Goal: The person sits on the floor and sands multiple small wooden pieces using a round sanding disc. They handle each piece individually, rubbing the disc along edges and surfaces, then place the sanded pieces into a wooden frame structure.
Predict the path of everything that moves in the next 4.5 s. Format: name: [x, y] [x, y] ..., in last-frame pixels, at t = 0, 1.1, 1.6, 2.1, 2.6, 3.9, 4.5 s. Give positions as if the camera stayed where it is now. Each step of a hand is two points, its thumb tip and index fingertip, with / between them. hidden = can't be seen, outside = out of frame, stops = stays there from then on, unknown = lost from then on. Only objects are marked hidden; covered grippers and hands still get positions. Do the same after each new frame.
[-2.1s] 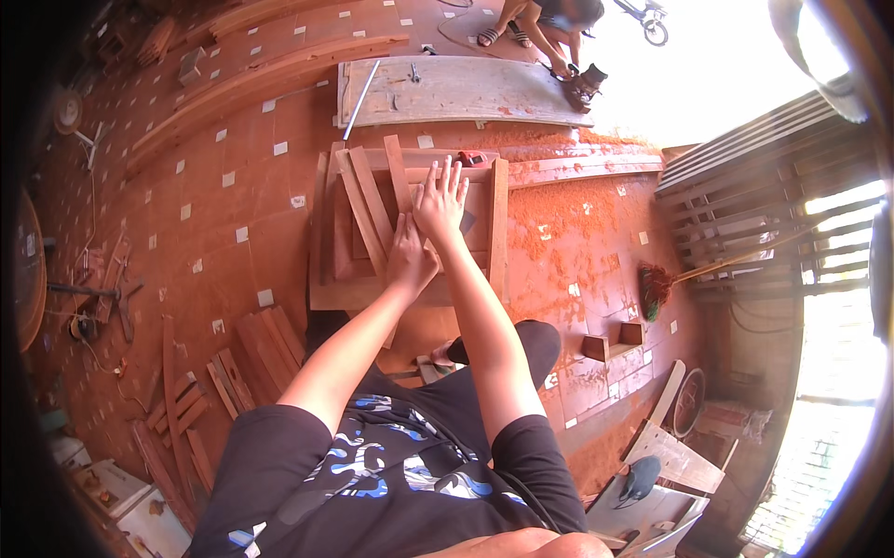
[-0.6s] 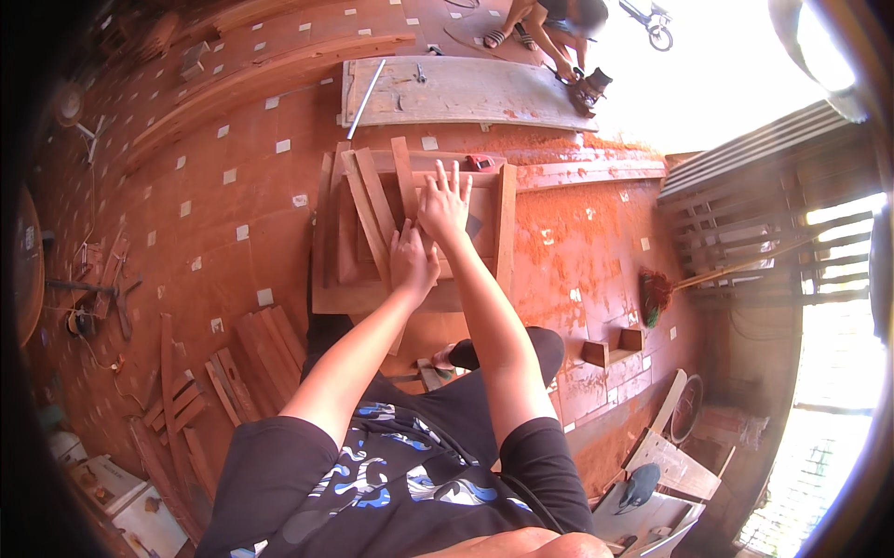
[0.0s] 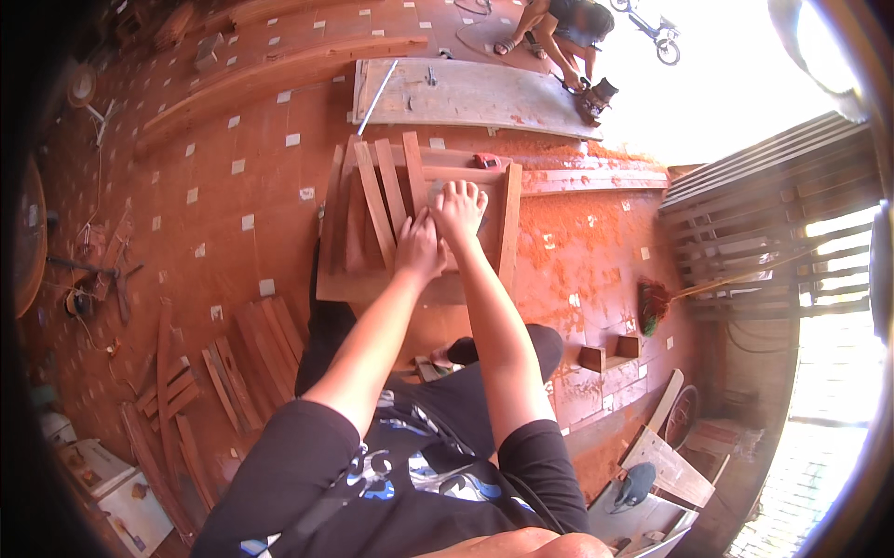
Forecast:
long wooden slat: [426, 254] [413, 242] [406, 242] [412, 243] [410, 245] hidden [414, 238]
left hand: [439, 240]/[431, 212] [424, 256]/[411, 199] [403, 246]/[396, 198] unknown
right hand: [441, 195]/[448, 188] [437, 212]/[464, 206] [404, 225]/[420, 216] [433, 222]/[445, 210] [447, 214]/[465, 202] [489, 227]/[481, 214] [492, 248]/[518, 258]

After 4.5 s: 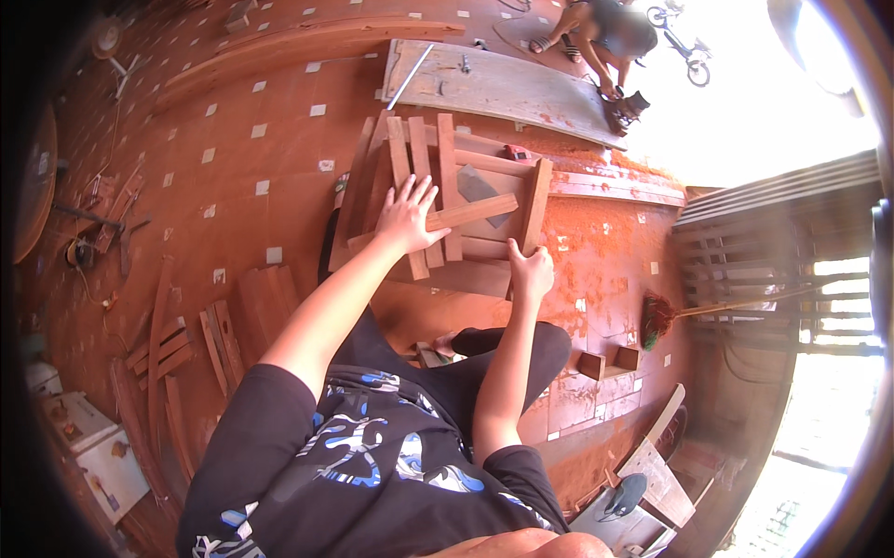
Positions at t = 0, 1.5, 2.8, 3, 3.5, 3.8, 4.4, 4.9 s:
round yellow sanding disc: hidden [522, 284] [500, 230] [446, 222] [458, 211] [463, 214] [457, 228] [460, 228]
long wooden slat: [434, 222] [432, 227] [424, 213] [449, 212] [453, 214] stops
orange-brown wooden slat: [532, 227] [468, 205] stops
left hand: [445, 232]/[433, 186] [446, 237]/[440, 194] [444, 211]/[447, 184] [441, 203]/[445, 173] [441, 199]/[447, 169] [449, 202]/[449, 167] [453, 208]/[458, 192] [449, 202]/[452, 189]
right hand: [511, 241]/[536, 254] [548, 245]/[531, 247] [518, 188]/[508, 185] [455, 183]/[457, 179] [462, 195]/[469, 195] [468, 193]/[481, 184] [446, 217]/[464, 198] [426, 238]/[455, 203]

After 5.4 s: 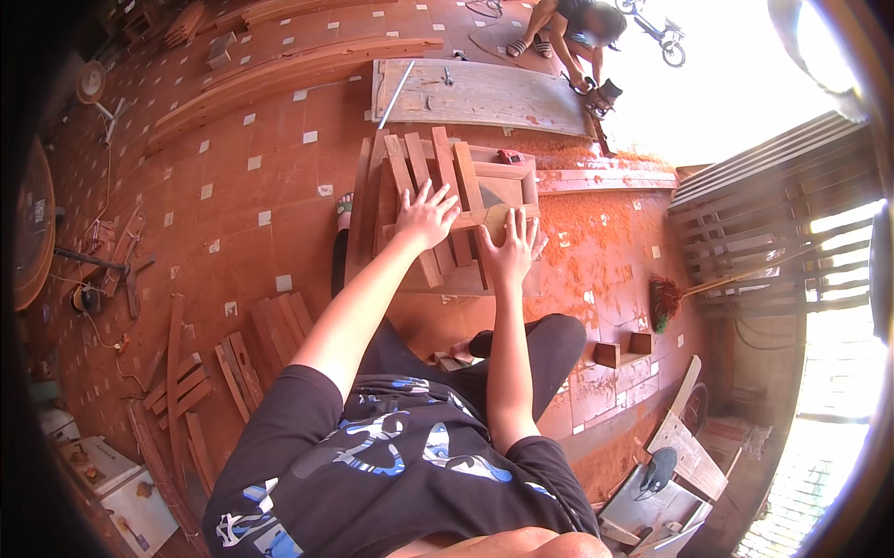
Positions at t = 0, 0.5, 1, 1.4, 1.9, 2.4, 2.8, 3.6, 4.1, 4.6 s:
round yellow sanding disc: [501, 223] [487, 221] [502, 224] [480, 229] [467, 231] [465, 229] [463, 225] [472, 221] [466, 223] [474, 220]
right hand: [477, 228]/[509, 209] [468, 229]/[499, 210] [481, 229]/[510, 214] [467, 234]/[493, 218] [455, 235]/[483, 221] [452, 243]/[470, 222] [447, 235]/[470, 217] [457, 233]/[482, 215] [448, 237]/[472, 221] [460, 233]/[483, 218]

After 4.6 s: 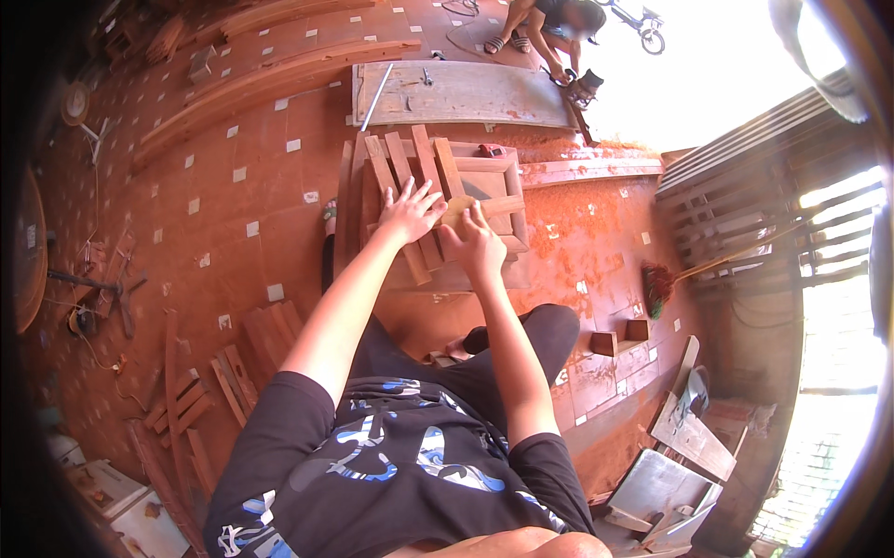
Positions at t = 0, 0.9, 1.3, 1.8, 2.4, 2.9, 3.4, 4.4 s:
round yellow sanding disc: [460, 215] [472, 209] [441, 216] [398, 219] [406, 220] [413, 222] [433, 217] [627, 199]
long wooden slat: [447, 215] [459, 211] [463, 211] [466, 213] [474, 211] [474, 211] [474, 211] hidden
left hand: [446, 208]/[438, 193] [440, 211]/[431, 188] [436, 209]/[430, 191] [405, 201]/[407, 184] unknown
right hand: [447, 228]/[469, 212] [451, 226]/[476, 208] [424, 237]/[442, 215] [522, 253]/[519, 251] [541, 324]/[536, 319] [672, 370]/[682, 366] [637, 383]/[667, 378] [672, 332]/[658, 341]

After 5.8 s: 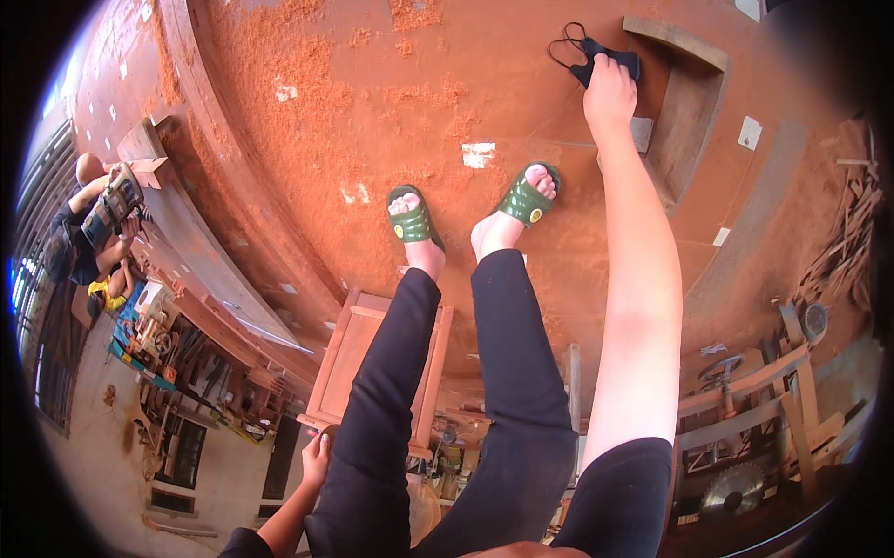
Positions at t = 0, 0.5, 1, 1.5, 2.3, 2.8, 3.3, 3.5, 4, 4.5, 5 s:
round yellow sanding disc: [326, 437] [316, 425] [245, 514] outside outside outside outside outside outside [736, 542] [751, 525]
dark face mask: [606, 64] [703, 255] outside outside outside outside outside outside outside outside outside
left hand: [324, 433]/[330, 432] [308, 424]/[316, 419] [213, 533]/[219, 487] outside outside outside outside outside outside [748, 551]/[755, 538] [762, 539]/[769, 520]
right hand: [595, 72]/[597, 65] [701, 255]/[701, 225] outside outside outside outside [691, 543]/[696, 536] [707, 545]/[713, 537] [747, 514]/[750, 508] [747, 521]/[750, 514] [743, 513]/[750, 503]

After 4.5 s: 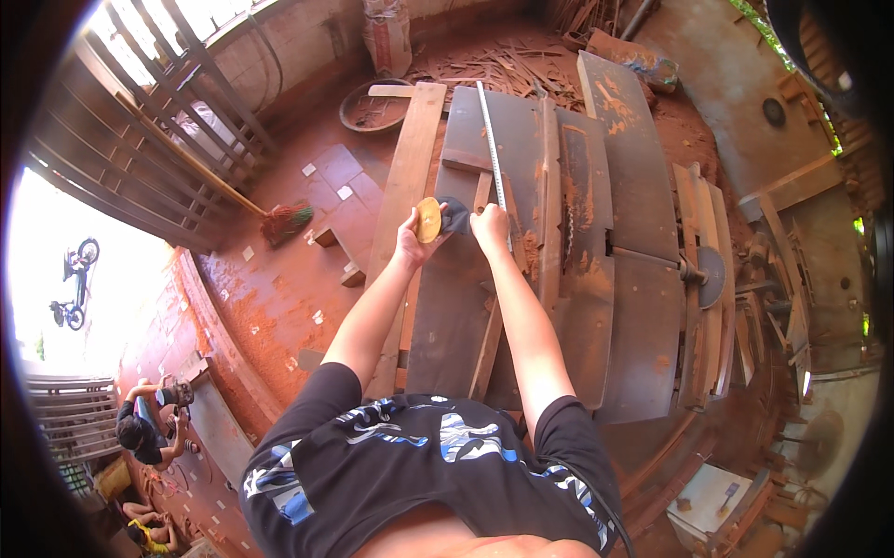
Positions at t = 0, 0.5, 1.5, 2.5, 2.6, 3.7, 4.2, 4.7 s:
round yellow sanding disc: [427, 220] [448, 211] [381, 425] [343, 421] [345, 426] [369, 476] [359, 441] [364, 444]
left hand: [414, 204]/[439, 201] [428, 194]/[443, 196] [357, 414]/[372, 412] [473, 506]/[483, 508] [482, 503]/[492, 505] [427, 517]/[423, 522] [412, 497]/[403, 522] [419, 497]/[411, 516]
right hand: [479, 215]/[485, 215] [485, 223]/[487, 220] [365, 409]/[362, 399] [341, 420]/[341, 417] [342, 424]/[341, 420] [367, 477]/[363, 469] [353, 442]/[355, 437] [356, 443]/[355, 435]

